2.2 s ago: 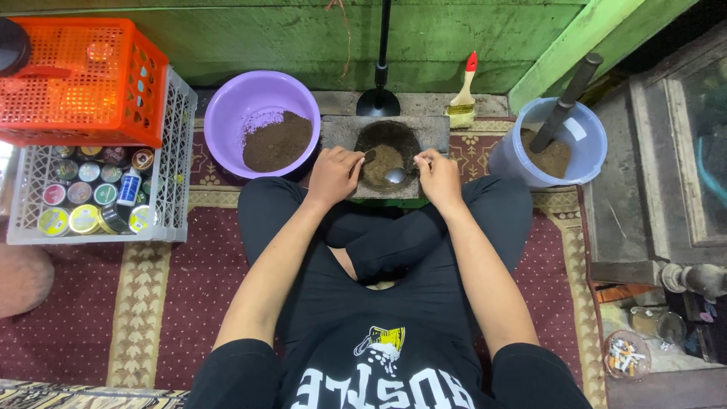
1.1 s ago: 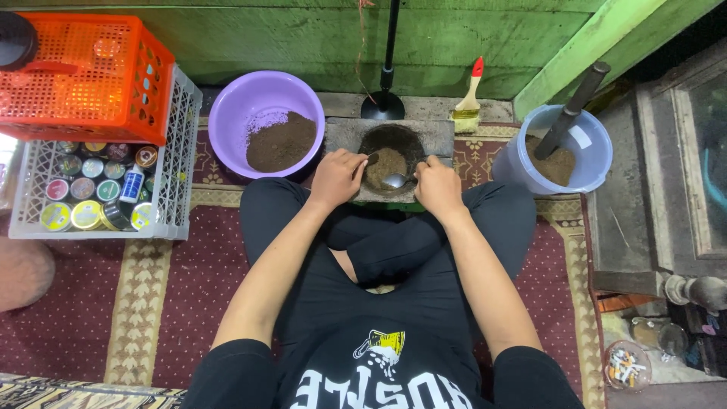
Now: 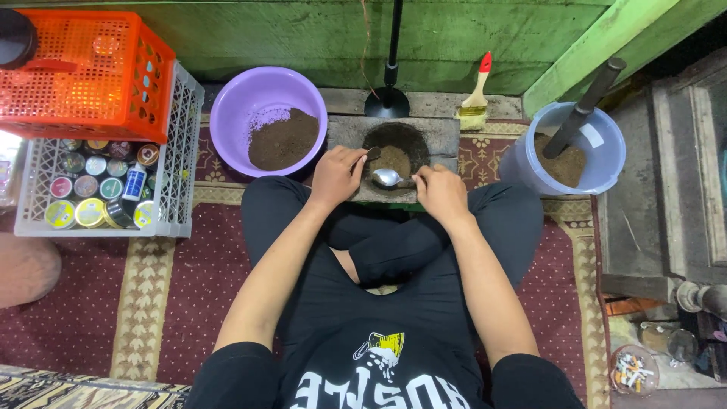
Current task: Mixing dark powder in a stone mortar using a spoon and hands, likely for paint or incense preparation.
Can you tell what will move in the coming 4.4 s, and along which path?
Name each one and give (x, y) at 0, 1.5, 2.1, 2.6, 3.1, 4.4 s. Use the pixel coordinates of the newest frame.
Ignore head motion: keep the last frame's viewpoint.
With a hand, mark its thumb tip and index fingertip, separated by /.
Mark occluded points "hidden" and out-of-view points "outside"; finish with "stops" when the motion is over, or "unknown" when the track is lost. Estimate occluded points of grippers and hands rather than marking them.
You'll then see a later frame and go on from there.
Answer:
metal spoon: (394, 178) (411, 160) (375, 133) (278, 130) (286, 102) (408, 143)
metal spoon: (370, 155) (359, 157) (257, 134) (228, 135) (236, 131) (377, 144)
left hand: (364, 159)/(367, 153) (352, 160)/(358, 155) (251, 145)/(253, 135) (228, 149)/(225, 137) (236, 147)/(234, 134) (370, 149)/(372, 143)
right hand: (416, 179)/(419, 180) (425, 171)/(431, 169) (390, 140)/(396, 138) (305, 146)/(297, 128) (310, 114)/(305, 98) (428, 154)/(414, 139)

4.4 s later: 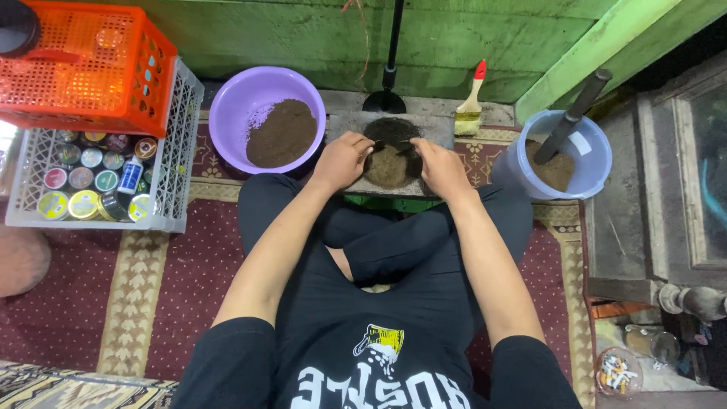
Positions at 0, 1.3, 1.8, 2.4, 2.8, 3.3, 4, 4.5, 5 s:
metal spoon: (407, 147) (399, 171) (398, 167) (399, 171) (400, 157) (400, 157) (395, 169) stops
metal spoon: (376, 147) (381, 156) (381, 153) (381, 154) (374, 164) (376, 167) (377, 156) stops
left hand: (369, 151)/(371, 145) (373, 163)/(379, 157) (374, 161)/(378, 155) (373, 163)/(378, 156) (371, 165)/(373, 166) (371, 168)/(370, 171) (371, 160)/(374, 158) stops
right hand: (425, 157)/(412, 142) (407, 171)/(399, 171) (406, 175)/(401, 169) (405, 176)/(399, 174) (406, 165)/(402, 159) (405, 166)/(402, 160) (402, 177)/(394, 169) stops

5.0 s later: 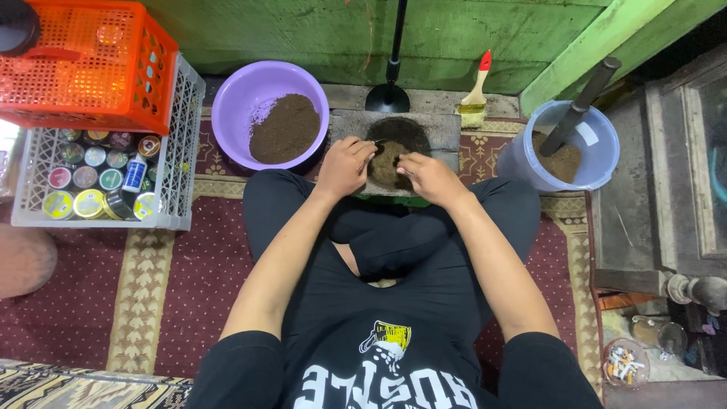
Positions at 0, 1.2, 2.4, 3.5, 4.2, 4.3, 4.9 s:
right hand: (402, 169)/(396, 165) (403, 173)/(393, 169) (396, 178)/(386, 167) (406, 175)/(404, 177) (412, 174)/(405, 176) (413, 170)/(401, 166) (416, 165)/(403, 157)

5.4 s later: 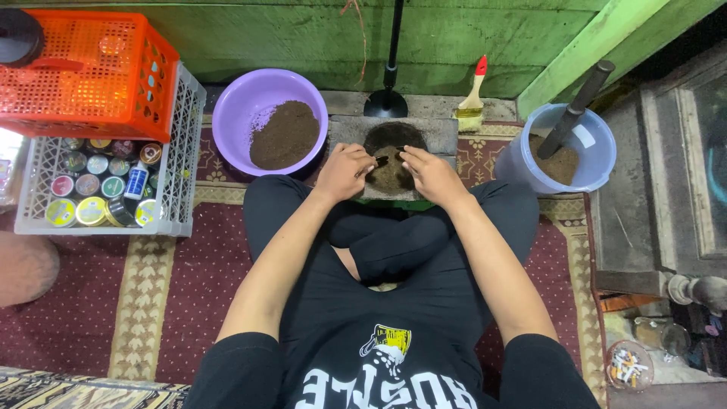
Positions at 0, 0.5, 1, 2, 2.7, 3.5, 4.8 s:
metal spoon: (401, 156) (391, 157) (388, 161) (393, 181) (390, 179) (390, 175) (398, 185)
metal spoon: (379, 161) (377, 143) (377, 146) (378, 147) stops
left hand: (368, 169)/(371, 170) (369, 159)/(374, 151) (371, 160)/(374, 152) stops
right hand: (406, 167)/(401, 158) (403, 173)/(393, 161) (398, 172)/(389, 165) (403, 182)/(392, 181) (398, 179)/(392, 178) (398, 181)/(389, 180) (407, 189)/(403, 191)

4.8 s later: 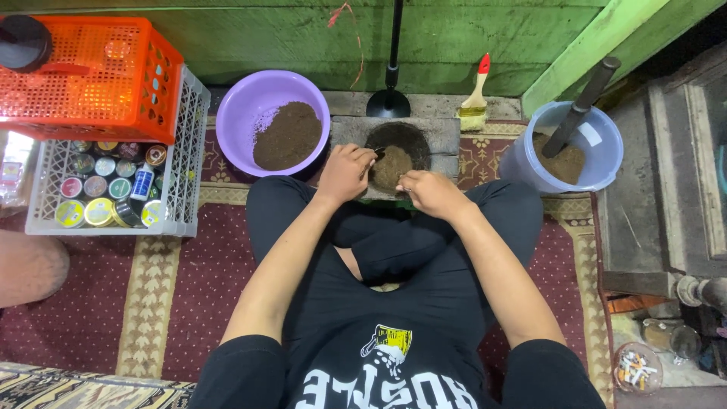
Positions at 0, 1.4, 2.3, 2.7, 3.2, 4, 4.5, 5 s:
metal spoon: (400, 185) (406, 161) (392, 157) (389, 172) (388, 183) (408, 167) (412, 168) (414, 166)
metal spoon: (378, 152) (378, 149) (376, 148) (375, 146) (375, 146) (382, 167) stops
right hand: (409, 189)/(405, 192) (409, 172)/(408, 165) (396, 169)/(391, 155) (396, 176)/(390, 169) (398, 185)/(392, 184) (414, 166)/(414, 168) (421, 159)/(418, 164) (423, 162)/(422, 155)

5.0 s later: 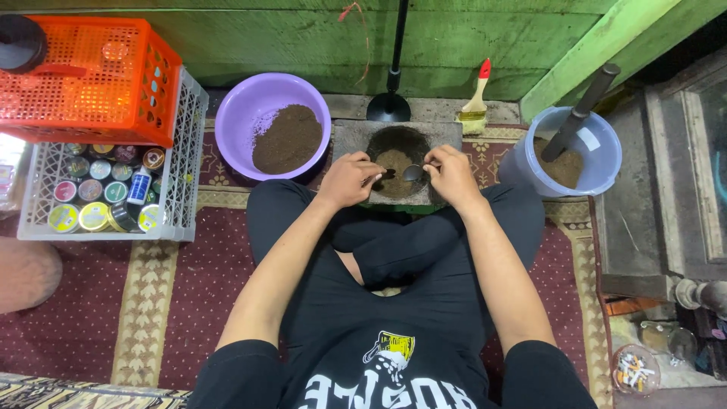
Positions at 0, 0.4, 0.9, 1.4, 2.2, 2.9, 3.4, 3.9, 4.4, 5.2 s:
metal spoon: (417, 172) (414, 168) (413, 175) (406, 181) (400, 186) (405, 169) (412, 155) (415, 153) (399, 162) (396, 183)
metal spoon: (386, 174) (387, 173) (388, 173) (386, 169) (385, 165) (380, 151) (368, 153) (365, 151) (360, 158) (365, 157)
left hand: (377, 176)/(381, 177) (379, 176)/(381, 175) (380, 176)/(381, 174) (379, 173)/(383, 169) (378, 168)/(381, 167) (371, 158)/(376, 155) (357, 160)/(365, 156) (354, 158)/(361, 153) (354, 167)/(358, 160) (359, 156)/(357, 157)
right hand: (426, 167)/(425, 160) (429, 169)/(428, 168) (433, 176)/(431, 169) (424, 190)/(427, 179) (423, 192)/(425, 187) (423, 173)/(417, 168) (426, 161)/(419, 157) (427, 160)/(424, 156) (416, 168)/(415, 167) (419, 188)/(423, 190)

